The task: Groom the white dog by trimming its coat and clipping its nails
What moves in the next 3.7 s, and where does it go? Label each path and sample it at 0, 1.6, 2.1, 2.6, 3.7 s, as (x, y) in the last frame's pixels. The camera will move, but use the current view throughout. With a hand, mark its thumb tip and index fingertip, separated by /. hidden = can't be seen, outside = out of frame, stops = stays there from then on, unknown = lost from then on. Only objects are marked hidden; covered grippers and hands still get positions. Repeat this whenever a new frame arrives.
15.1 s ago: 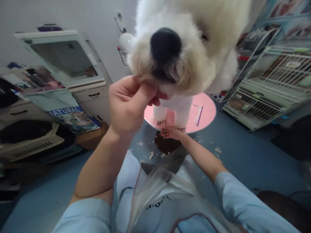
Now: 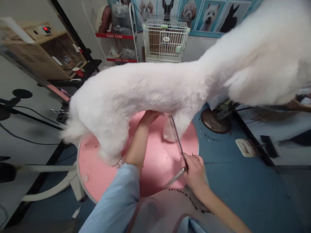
silver grooming scissors: (180, 145) (168, 171) (172, 143) (173, 142) (167, 148)
metal comb with purple spine: (175, 178) (159, 167) stops
white fluffy dog: (163, 87) (167, 89) hidden hidden (155, 81)
right hand: (183, 164)/(178, 160) (166, 178)/(169, 184) (169, 161)/(165, 150) (172, 159)/(167, 151) (168, 159)/(164, 157)

